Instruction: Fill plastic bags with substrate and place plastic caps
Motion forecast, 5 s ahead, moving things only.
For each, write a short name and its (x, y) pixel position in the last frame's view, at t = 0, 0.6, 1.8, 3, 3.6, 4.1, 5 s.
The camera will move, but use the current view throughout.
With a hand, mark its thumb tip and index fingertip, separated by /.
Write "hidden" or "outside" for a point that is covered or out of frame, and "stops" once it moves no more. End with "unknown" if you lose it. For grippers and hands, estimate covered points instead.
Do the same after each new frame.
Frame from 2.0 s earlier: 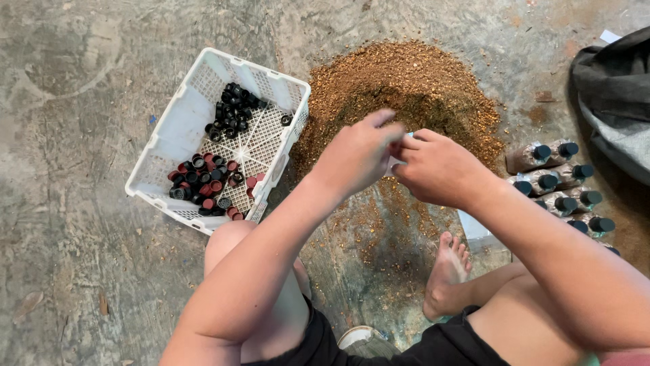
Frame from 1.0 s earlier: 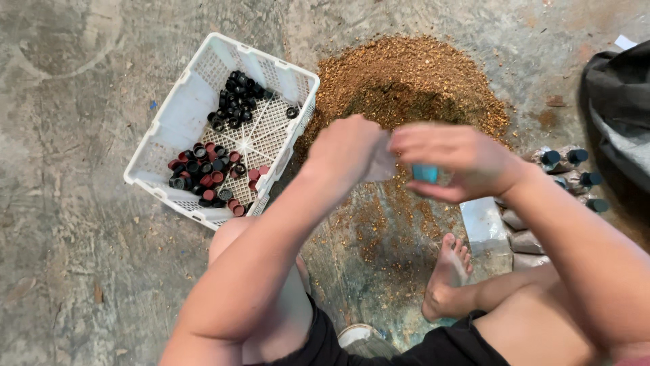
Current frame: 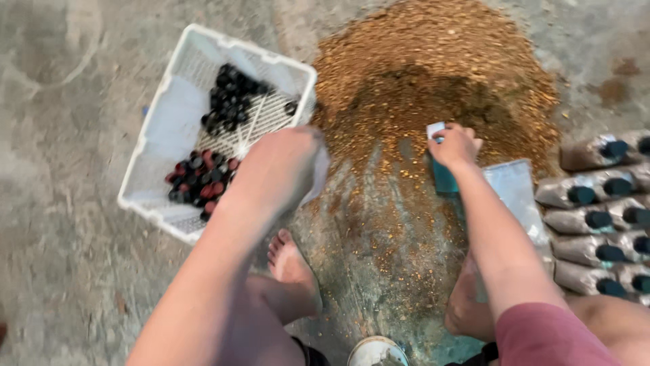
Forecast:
clear plastic bag: (318, 173) (332, 190) (276, 183) (267, 189) (286, 188) (310, 195) (361, 196)
teal plastic cup: (444, 176) (444, 176) (366, 199) (384, 103) (392, 125) (396, 129) (413, 206)
small white paper square: (436, 131) (487, 121) (567, 112) stops
left hand: (299, 166)/(315, 157) (329, 176)/(338, 168) (257, 168)/(272, 156) (249, 191)/(269, 181) (274, 192)/(284, 180) (301, 179)/(316, 171) (366, 173)/(372, 167)
right hand: (430, 141)/(433, 139) (481, 127)/(479, 123) (353, 215)/(376, 205) (366, 108)/(392, 111) (375, 143)/(399, 121) (386, 161)/(401, 124) (425, 249)/(402, 194)

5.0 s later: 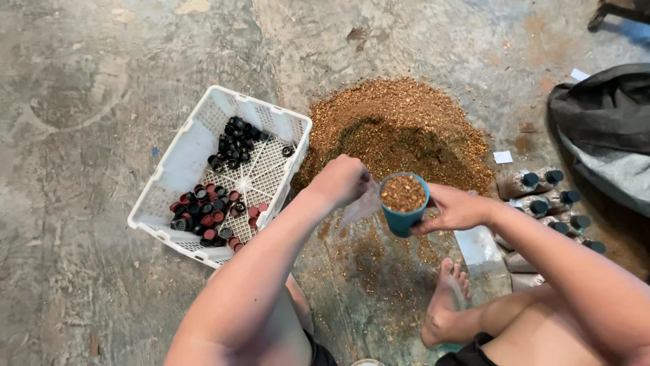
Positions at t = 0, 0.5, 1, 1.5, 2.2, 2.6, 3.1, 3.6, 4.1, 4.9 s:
clear plastic bag: (361, 205) (379, 174) (381, 189) (383, 191) (382, 185) (386, 181) (379, 182) (370, 189) (381, 211) (374, 220)
teal plastic cup: (403, 203) (408, 180) (413, 178) (419, 164) (416, 157) (418, 157) (418, 196) (396, 197) (398, 192) (398, 192)
left hand: (364, 187)/(369, 183) (370, 180)/(373, 178) (375, 182)/(376, 184) (383, 173)/(381, 174) (387, 167)/(388, 169) (387, 169)/(387, 171) (386, 175)/(390, 169) (374, 181)/(380, 175) (372, 206)/(376, 197) (365, 213)/(367, 209)
right hand: (414, 235)/(393, 197) (415, 209)/(408, 173) (416, 199)/(410, 158) (423, 180)/(417, 143) (429, 173)/(418, 140) (435, 173)/(419, 140) (421, 194)/(422, 170) (392, 214)/(396, 190) (385, 219)/(375, 199) (389, 221)/(388, 218)

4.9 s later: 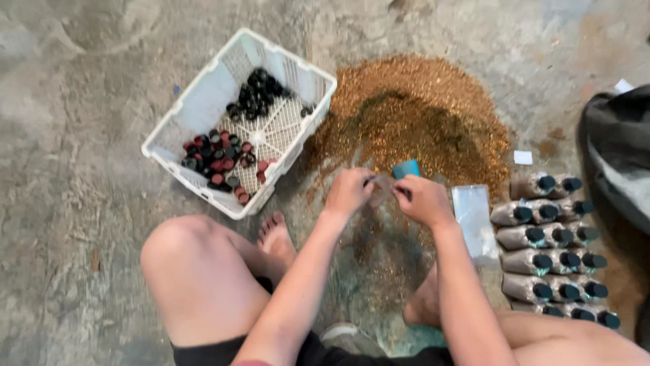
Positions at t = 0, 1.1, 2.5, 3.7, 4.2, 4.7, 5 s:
clear plastic bag: (381, 191) (378, 211) (370, 219) (367, 223) (383, 206) (375, 220) (374, 218)
left hand: (373, 183)/(376, 179) (372, 207)/(378, 205) (362, 219)/(368, 219) (361, 218)/(365, 219) (364, 208)/(373, 209) (367, 228)/(366, 205) (370, 238)/(367, 206)
right hand: (396, 193)/(395, 190) (389, 212)/(393, 216) (382, 226)/(375, 219) (373, 230)/(386, 229) (395, 206)/(406, 213) (387, 228)/(387, 224) (382, 224)/(384, 223)

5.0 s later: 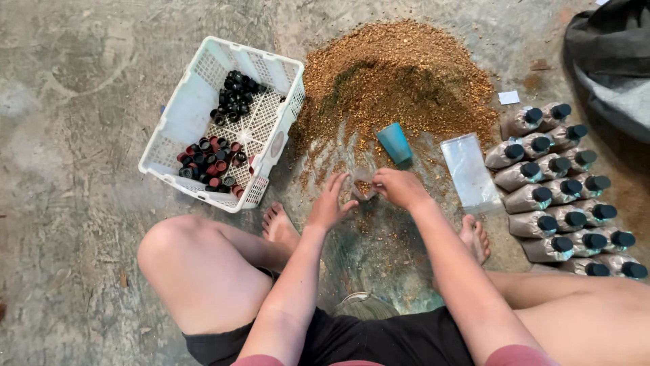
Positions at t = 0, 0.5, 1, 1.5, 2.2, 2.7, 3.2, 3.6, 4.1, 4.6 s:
clear plastic bag: (364, 187) (361, 178) (358, 150) (332, 120) (346, 135) (331, 117) (332, 117) (322, 121) stops
left hand: (359, 205)/(350, 175) (373, 212)/(348, 159) (389, 184)/(363, 147) (378, 138)/(334, 118) (396, 160)/(366, 137) (374, 132)/(352, 123) (360, 140)/(353, 134) (320, 131)/(345, 125) (331, 131)/(337, 124) (302, 145)/(331, 125)
right hand: (373, 191)/(375, 190) (376, 174)/(374, 176) (375, 142)/(367, 120) (372, 151)/(384, 128) (389, 146)/(400, 132) (383, 148)/(378, 149) (359, 177)/(355, 167) (355, 177)/(361, 158) (357, 175)/(357, 166) (349, 170)/(351, 155)

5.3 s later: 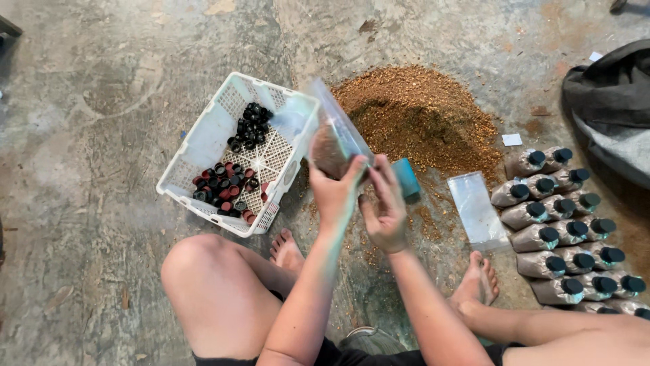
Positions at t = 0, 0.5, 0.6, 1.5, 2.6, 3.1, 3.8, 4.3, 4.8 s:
clear plastic bag: (335, 134) (344, 149) (344, 155) (351, 144) (335, 149) (346, 149) (325, 156) (337, 148) (341, 145)
left hand: (379, 156)/(337, 138) (387, 175)/(341, 155) (385, 176)/(344, 158) (375, 172)/(357, 159) (342, 164)/(336, 155) (357, 170)/(348, 156) (336, 163)/(321, 153) (358, 166)/(343, 162) (359, 161)/(345, 154)
right hand: (364, 195)/(373, 166) (387, 185)/(401, 171) (390, 189)/(404, 172) (390, 195)/(382, 199) (366, 197)/(380, 179) (372, 197)/(377, 194) (388, 177)/(391, 174) (383, 182)/(392, 173) (390, 183)/(387, 178)

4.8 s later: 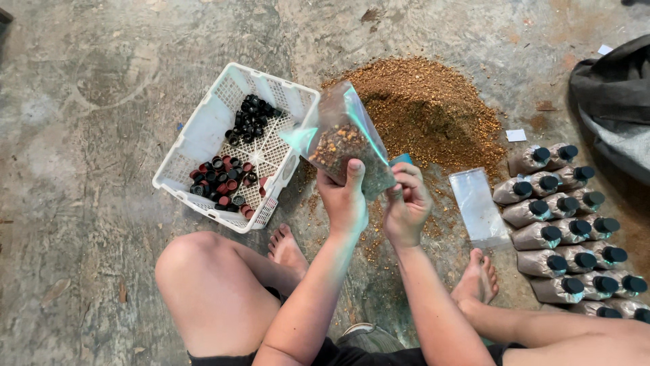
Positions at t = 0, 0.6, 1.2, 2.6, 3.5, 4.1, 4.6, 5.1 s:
clear plastic bag: (343, 140) (350, 141) (357, 139) (383, 163) (365, 200) (360, 206) (364, 232) (353, 228)
teal plastic cup: (402, 161) (402, 161) (402, 161) (402, 161) (402, 161) (399, 159) (320, 150) (310, 141)
left hand: (362, 157)/(347, 150) (362, 155)/(351, 150) (392, 178)/(361, 156) (409, 191)/(381, 154) (383, 199)/(355, 178) (374, 213)/(354, 195) (377, 233)/(358, 219) (364, 229)/(350, 215)
right hand: (394, 180)/(391, 175) (384, 193)/(372, 191) (392, 187)/(388, 194) (390, 195)/(402, 164) (378, 224)/(373, 186) (397, 183)/(422, 167) (313, 172)/(328, 175) (305, 153)/(324, 162)

